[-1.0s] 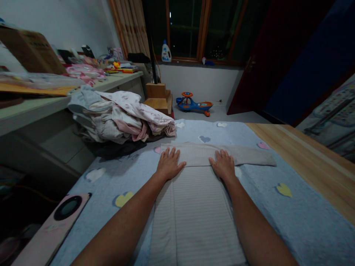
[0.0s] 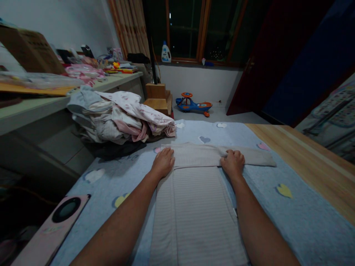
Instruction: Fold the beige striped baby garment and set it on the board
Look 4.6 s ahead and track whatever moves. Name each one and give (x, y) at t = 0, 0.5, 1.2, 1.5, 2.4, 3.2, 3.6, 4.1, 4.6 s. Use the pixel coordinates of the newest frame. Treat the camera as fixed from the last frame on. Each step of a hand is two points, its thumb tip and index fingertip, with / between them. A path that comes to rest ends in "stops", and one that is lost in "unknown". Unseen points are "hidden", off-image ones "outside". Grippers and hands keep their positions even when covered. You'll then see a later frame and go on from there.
left hand: (173, 158)/(175, 152) (177, 160)/(175, 151) (170, 156)/(175, 153) (170, 152)/(174, 149) (170, 155)/(173, 149) (171, 154)/(172, 148) (170, 155)/(172, 148) (171, 155)/(173, 149) (178, 160)/(178, 152)
right hand: (224, 157)/(228, 152) (217, 155)/(216, 154) (183, 191)/(179, 189) (182, 197)/(180, 195) (178, 216)/(175, 213) (179, 218)/(175, 218) (179, 224)/(173, 222) (179, 229)/(166, 220) (188, 174)/(187, 175)

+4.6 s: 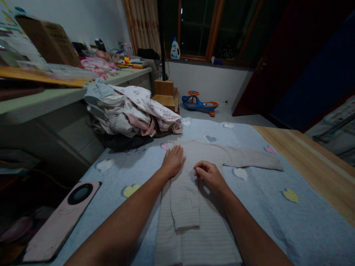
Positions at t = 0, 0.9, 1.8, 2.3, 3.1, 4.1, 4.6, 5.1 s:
left hand: (183, 157)/(184, 149) (185, 158)/(184, 150) (185, 158)/(184, 149) (179, 153)/(179, 146) (179, 153)/(180, 146) (177, 152)/(179, 145) (179, 153)/(182, 148) (182, 156)/(183, 149)
right hand: (194, 171)/(193, 171) (196, 163)/(192, 162) (191, 167)/(189, 155) (182, 176)/(187, 160) (170, 224)/(172, 190) (183, 184)/(180, 180) (181, 176)/(186, 161) (171, 207)/(178, 182)

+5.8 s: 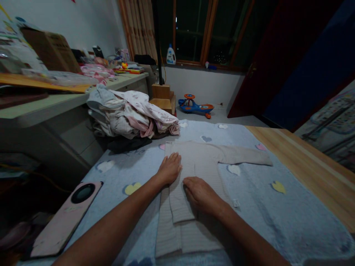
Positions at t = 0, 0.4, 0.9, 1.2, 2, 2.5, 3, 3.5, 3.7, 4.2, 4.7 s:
left hand: (180, 165)/(181, 156) (180, 168)/(181, 158) (186, 174)/(183, 160) (186, 173)/(184, 160) (184, 173)/(182, 161) (183, 172)/(182, 160) (183, 171)/(182, 160) (183, 172)/(182, 160) (183, 172)/(182, 160) (182, 170)/(181, 153) (189, 171)/(188, 158)
right hand: (187, 189)/(182, 186) (191, 170)/(187, 161) (195, 169)/(192, 161) (204, 161)/(201, 159) (225, 158)/(221, 156) (231, 158)/(228, 156) (244, 161)/(244, 157) (245, 158)/(243, 157) (241, 154)/(238, 152) (204, 158)/(199, 156) (225, 174)/(223, 171)

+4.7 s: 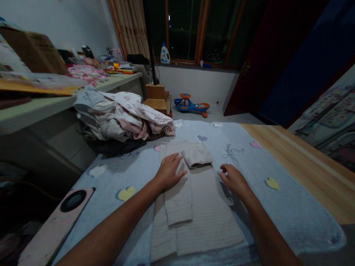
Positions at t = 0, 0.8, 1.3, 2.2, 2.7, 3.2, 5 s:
left hand: (184, 172)/(183, 158) (187, 151)/(187, 151) (167, 146)/(163, 144) (154, 149)/(154, 147) (191, 181)/(198, 179) (195, 169)/(194, 157) (189, 152)/(191, 145)
right hand: (220, 173)/(218, 170) (220, 204)/(216, 191) (213, 217)/(203, 200) (218, 234)/(208, 225) (217, 242)/(211, 234) (212, 204)/(204, 204) (192, 166)/(191, 158)

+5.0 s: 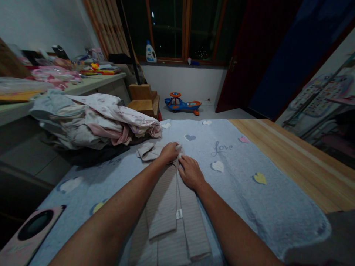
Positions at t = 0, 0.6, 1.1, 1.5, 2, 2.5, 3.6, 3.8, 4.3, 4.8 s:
beige striped baby garment: (170, 198) (170, 196) (170, 196) (170, 197) (170, 198) (170, 198) (164, 195) stops
left hand: (176, 153)/(178, 146) (181, 148)/(180, 146) (178, 144)/(181, 141) (178, 143)/(179, 141) (176, 144)/(174, 143) (182, 153)/(182, 150) (161, 180)/(166, 170) (161, 194)/(165, 180) (170, 214)/(176, 197) (174, 218)/(182, 204)
right hand: (179, 169)/(178, 160) (179, 169)/(178, 161) (180, 168)/(178, 159) (181, 168)/(179, 159) (181, 168)/(179, 159) (181, 169)/(177, 165) (180, 206)/(182, 199) (182, 218)/(187, 218) (185, 214)/(186, 222) (185, 219)/(183, 226)

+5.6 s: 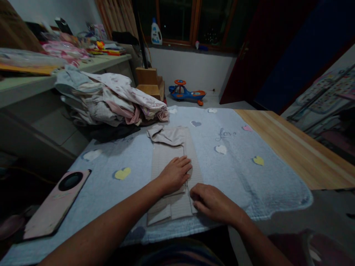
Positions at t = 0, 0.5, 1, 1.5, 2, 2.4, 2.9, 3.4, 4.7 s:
left hand: (189, 175)/(193, 169) (173, 155)/(176, 152) (158, 138)/(158, 134) (147, 139)/(144, 138) unknown
right hand: (197, 199)/(193, 201) (186, 170)/(185, 158) (184, 139)/(183, 134) (180, 141)/(182, 134) (178, 142)/(177, 135) (178, 141)/(176, 137) (181, 140)/(178, 135) (181, 142)/(181, 134) (180, 144)/(180, 136)

